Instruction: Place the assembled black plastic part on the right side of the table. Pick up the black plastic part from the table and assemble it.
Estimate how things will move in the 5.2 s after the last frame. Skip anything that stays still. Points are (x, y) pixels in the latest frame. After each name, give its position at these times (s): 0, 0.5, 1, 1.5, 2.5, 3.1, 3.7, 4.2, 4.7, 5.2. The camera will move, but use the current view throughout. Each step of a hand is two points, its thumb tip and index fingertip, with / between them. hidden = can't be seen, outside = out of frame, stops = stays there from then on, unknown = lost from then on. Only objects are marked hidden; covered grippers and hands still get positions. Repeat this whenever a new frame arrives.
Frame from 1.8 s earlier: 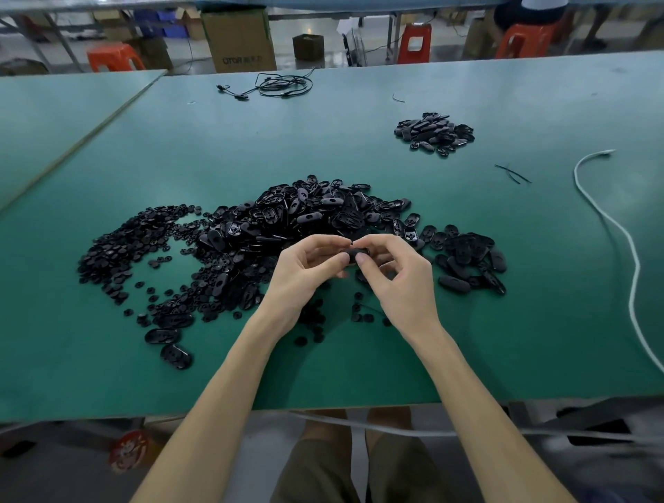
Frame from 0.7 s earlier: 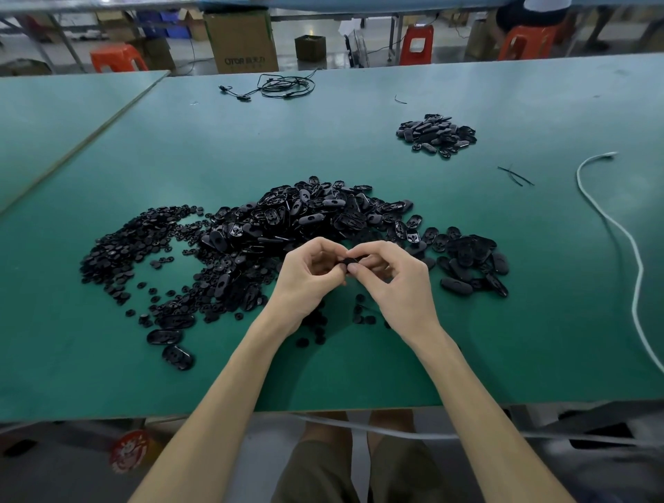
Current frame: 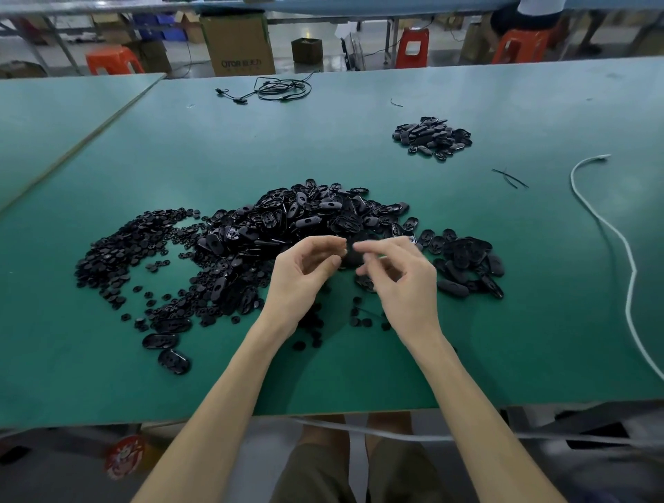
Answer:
black oval plastic part: hidden (357, 260) (343, 261) (344, 259) (348, 253) (338, 245) (342, 249) (328, 254) (343, 247) (352, 256)
left hand: (336, 261)/(341, 244) (318, 278)/(341, 245) (326, 269)/(340, 242) (319, 245)/(331, 251) (345, 258)/(347, 249) (325, 249)/(329, 248) (331, 250)/(334, 251) (328, 256)/(323, 254) (335, 254)/(341, 252) (341, 261)/(346, 255)
right hand: (371, 255)/(357, 244) (423, 257)/(478, 222) (344, 282)/(352, 259) (356, 267)/(347, 254) (360, 261)/(363, 254) (328, 299)/(334, 294) (353, 264)/(353, 263) (360, 262)/(356, 257) (360, 261)/(360, 255) (360, 261)/(363, 258)

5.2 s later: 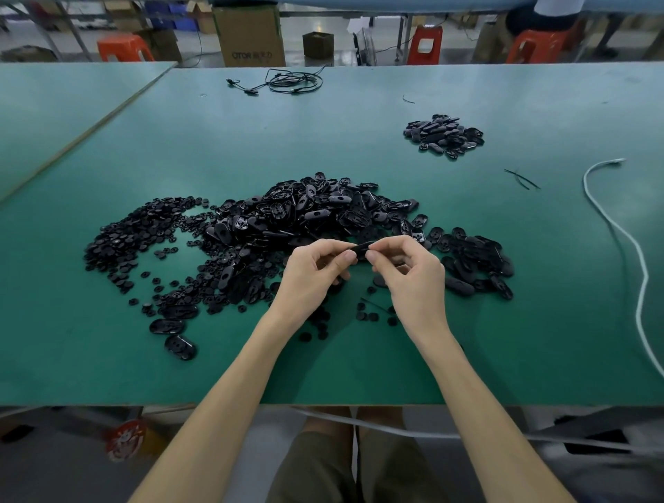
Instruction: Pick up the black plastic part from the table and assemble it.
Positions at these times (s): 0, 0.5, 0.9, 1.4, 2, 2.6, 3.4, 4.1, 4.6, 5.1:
left hand: (349, 255)/(354, 249) (355, 259)/(360, 254) (342, 248)/(350, 248) (349, 257)/(351, 260) (356, 260)/(355, 263) (350, 266)/(353, 259) (350, 260)/(359, 253) stops
right hand: (369, 255)/(371, 252) (367, 257)/(368, 255) (364, 260)/(352, 240) (367, 255)/(363, 238) (366, 260)/(366, 252) (357, 265)/(361, 260) (364, 260)/(368, 256) stops

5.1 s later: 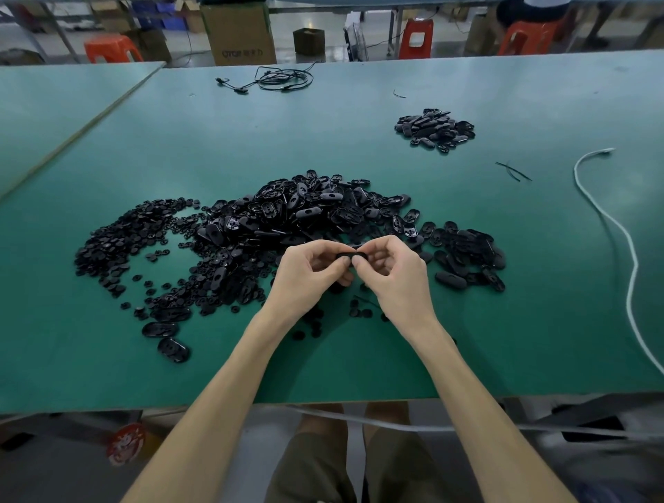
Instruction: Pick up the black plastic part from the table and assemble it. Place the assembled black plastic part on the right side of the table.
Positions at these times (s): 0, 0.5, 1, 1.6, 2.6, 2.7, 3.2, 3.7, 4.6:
black oval plastic part: (352, 255) (351, 251) (351, 253) (350, 252) hidden hidden (467, 219) stops
left hand: (343, 262)/(351, 254) (346, 256)/(350, 249) (349, 260)/(352, 258) (348, 262)/(350, 261) (346, 265)/(358, 244) (344, 265)/(356, 244) (340, 265)/(362, 251) (327, 248)/(339, 227) (321, 242)/(317, 230)
right hand: (355, 259)/(360, 255) (361, 255)/(357, 245) (361, 254)/(356, 246) (357, 255)/(356, 250) (433, 247)/(457, 225) (430, 247)/(458, 221) (381, 249)/(378, 244) (347, 268)/(343, 263) (317, 300)/(323, 289)

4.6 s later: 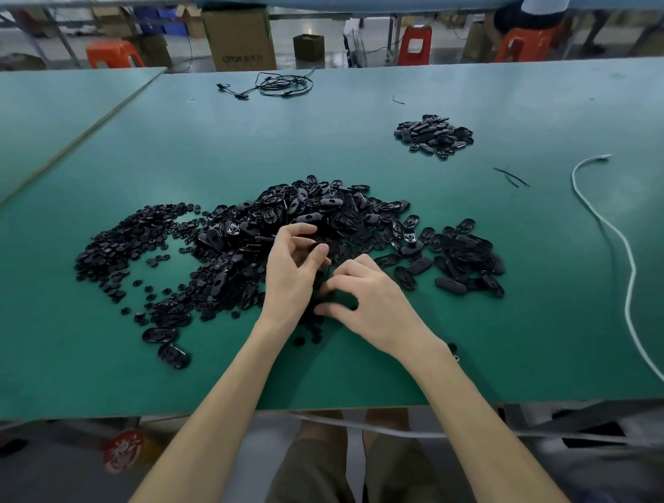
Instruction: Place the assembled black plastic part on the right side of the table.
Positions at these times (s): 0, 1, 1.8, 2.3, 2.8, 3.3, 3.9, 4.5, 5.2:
black oval plastic part: (312, 247) (322, 249) (339, 254) (342, 254) (326, 245) (348, 251) (354, 253) (349, 252) (338, 253)
left hand: (321, 247)/(317, 235) (321, 250)/(329, 241) (324, 261)/(339, 244) (330, 262)/(339, 245) (327, 251)/(326, 240) (338, 257)/(338, 250) (349, 266)/(352, 245) (344, 260)/(346, 242) (339, 257)/(338, 243)
right hand: (317, 306)/(323, 294) (328, 293)/(329, 294) (368, 255)/(359, 240) (360, 260)/(356, 254) (355, 262)/(357, 254) (358, 260)/(360, 255) (361, 260)/(364, 255) (358, 262)/(356, 250) (353, 270)/(340, 250)

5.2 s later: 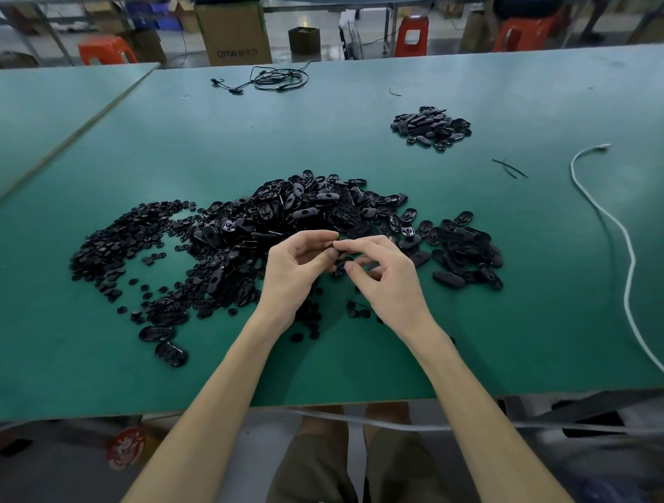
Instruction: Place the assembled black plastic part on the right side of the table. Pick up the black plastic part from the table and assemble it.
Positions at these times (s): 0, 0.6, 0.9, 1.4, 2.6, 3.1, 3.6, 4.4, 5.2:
black oval plastic part: hidden hidden hidden hidden hidden (334, 264) (331, 246) (325, 240) (320, 236)
left hand: (336, 252)/(334, 238) (344, 261)/(343, 248) (335, 264)/(343, 253) (335, 265)/(346, 255) (341, 257)/(345, 251) (348, 269)/(342, 257) (329, 246)/(331, 243) (321, 240)/(325, 236) (309, 244)/(316, 223)
right hand: (350, 265)/(337, 245) (354, 257)/(349, 244) (349, 264)/(347, 255) (349, 265)/(347, 259) (360, 256)/(353, 249) (428, 244)/(457, 221) (420, 246)/(464, 206) (336, 283)/(349, 279) (340, 280)/(356, 274)

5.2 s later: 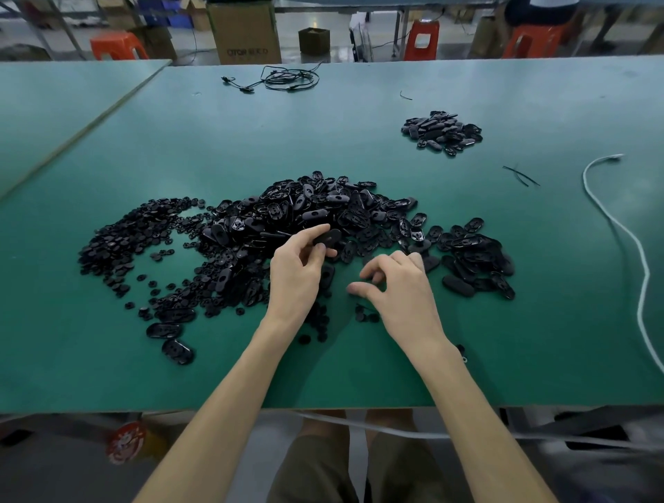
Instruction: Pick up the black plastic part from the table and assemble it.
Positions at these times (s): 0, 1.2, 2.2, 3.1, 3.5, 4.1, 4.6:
black oval plastic part: (329, 239) (348, 253) (352, 253) (359, 252) (361, 255) (364, 255) (356, 249)
left hand: (318, 246)/(325, 225) (341, 258)/(349, 243) (341, 257)/(349, 244) (347, 259)/(353, 247) (352, 262)/(357, 249) (359, 265)/(359, 250) (351, 261)/(352, 244)
right hand: (348, 284)/(364, 278) (365, 269)/(361, 260) (374, 261)/(366, 253) (376, 254)/(377, 251) (371, 262)/(373, 258) (372, 262)/(372, 264) (368, 265)/(357, 252)

